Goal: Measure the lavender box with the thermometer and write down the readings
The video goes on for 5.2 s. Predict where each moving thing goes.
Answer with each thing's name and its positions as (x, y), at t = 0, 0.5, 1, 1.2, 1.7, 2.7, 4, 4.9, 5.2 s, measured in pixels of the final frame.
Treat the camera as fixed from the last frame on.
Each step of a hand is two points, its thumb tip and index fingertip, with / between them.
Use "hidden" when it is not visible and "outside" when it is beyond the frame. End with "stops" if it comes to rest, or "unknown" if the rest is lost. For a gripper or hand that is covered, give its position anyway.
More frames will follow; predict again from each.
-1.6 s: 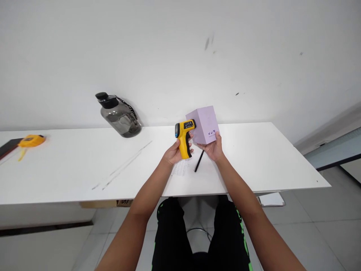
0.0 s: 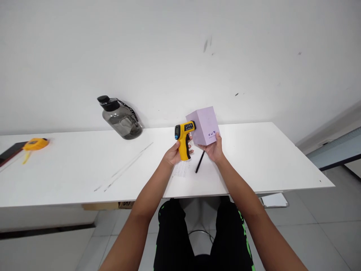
yellow infrared thermometer: (184, 138) (176, 132) (178, 134) (177, 136) (176, 138) (173, 145) stops
lavender box: (204, 126) (216, 125) (218, 128) (218, 129) (219, 130) (219, 133) stops
black pen: (200, 162) (200, 162) (200, 162) (200, 162) (200, 162) (197, 169) (204, 179) stops
left hand: (181, 138)/(189, 135) (182, 137)/(176, 132) (182, 141)/(175, 134) (181, 142)/(175, 135) (181, 143)/(176, 137) (188, 174)/(188, 164) (188, 170)/(186, 159) stops
right hand: (217, 131)/(207, 129) (212, 134)/(227, 128) (212, 136)/(224, 130) (211, 137)/(224, 130) (207, 139)/(208, 134) (198, 171)/(196, 161) (191, 172)/(194, 179) (191, 174)/(195, 181) (191, 175)/(195, 182)

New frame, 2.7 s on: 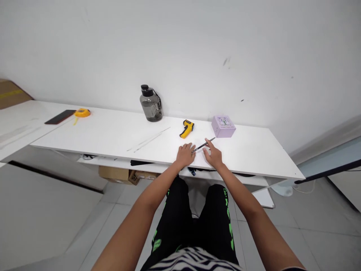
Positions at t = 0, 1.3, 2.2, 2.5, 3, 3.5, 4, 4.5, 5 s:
black pen: (205, 144) (209, 151) (208, 151) (208, 151) (210, 151) stops
right hand: (204, 148)/(204, 142) (199, 148)/(200, 155) (199, 150)/(200, 156) (199, 151)/(201, 156) (200, 149)/(200, 155) (200, 150)/(202, 156) (200, 150)/(203, 156) (202, 147)/(202, 154) (200, 146)/(199, 152)

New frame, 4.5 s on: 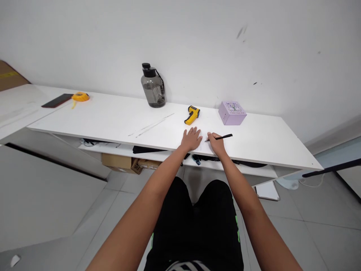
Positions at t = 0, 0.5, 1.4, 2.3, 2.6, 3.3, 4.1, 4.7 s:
black pen: (219, 138) (218, 139) (216, 138) (214, 140) (214, 140) (214, 139) (207, 138) (203, 138)
right hand: (208, 133)/(208, 141) (207, 131)/(205, 139) (206, 130)/(205, 138) (207, 135)/(206, 135) (207, 135)/(206, 135) (207, 135)/(206, 133) (211, 135)/(211, 126) (221, 123)/(228, 116)

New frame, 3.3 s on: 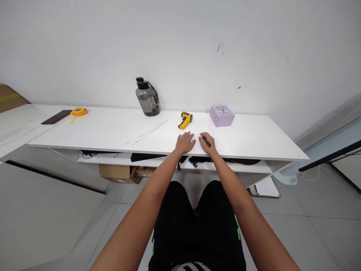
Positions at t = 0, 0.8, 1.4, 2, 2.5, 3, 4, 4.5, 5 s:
yellow infrared thermometer: (186, 120) (186, 120) (186, 120) (186, 117) (185, 112) (189, 113) stops
lavender box: (222, 115) (222, 115) (222, 115) (218, 113) (204, 107) (210, 106) (205, 106) stops
black pen: (206, 140) (200, 140) (197, 140) stops
left hand: (195, 140)/(193, 134) (195, 140)/(193, 134) (192, 136)/(190, 129) (187, 124)/(182, 121) (190, 113)/(189, 114) (191, 111)/(193, 111) (191, 112)/(193, 114) stops
right hand: (200, 137)/(199, 135) (204, 137)/(204, 129) (212, 125)/(218, 118) (214, 117)/(228, 112) (213, 111)/(209, 111) (217, 113)/(212, 113) (211, 111)/(208, 114) (211, 112)/(208, 114) unknown

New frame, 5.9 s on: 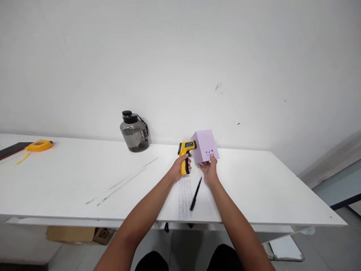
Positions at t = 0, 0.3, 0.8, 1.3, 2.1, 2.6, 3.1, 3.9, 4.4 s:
left hand: (188, 154)/(190, 156) (188, 153)/(191, 155) (189, 153)/(188, 157) (190, 154)/(189, 158) (185, 153)/(182, 154) (187, 160)/(178, 157) (187, 162)/(178, 159) (186, 162)/(180, 156) (186, 163)/(178, 149)
right hand: (213, 153)/(208, 154) (212, 153)/(209, 154) (213, 153)/(209, 154) (213, 153)/(209, 154) (204, 157)/(220, 152) (201, 160)/(215, 152) (199, 161)/(210, 152) stops

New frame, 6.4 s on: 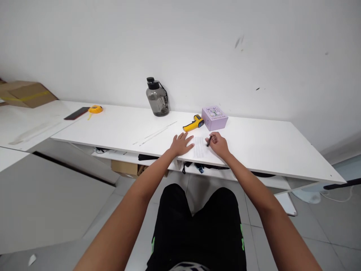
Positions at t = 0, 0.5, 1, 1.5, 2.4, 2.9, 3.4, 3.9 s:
black pen: (209, 141) (217, 144) stops
right hand: (207, 139)/(208, 139) (205, 143)/(209, 150) (204, 146)/(208, 151) (205, 145)/(209, 151) (206, 144)/(211, 150) stops

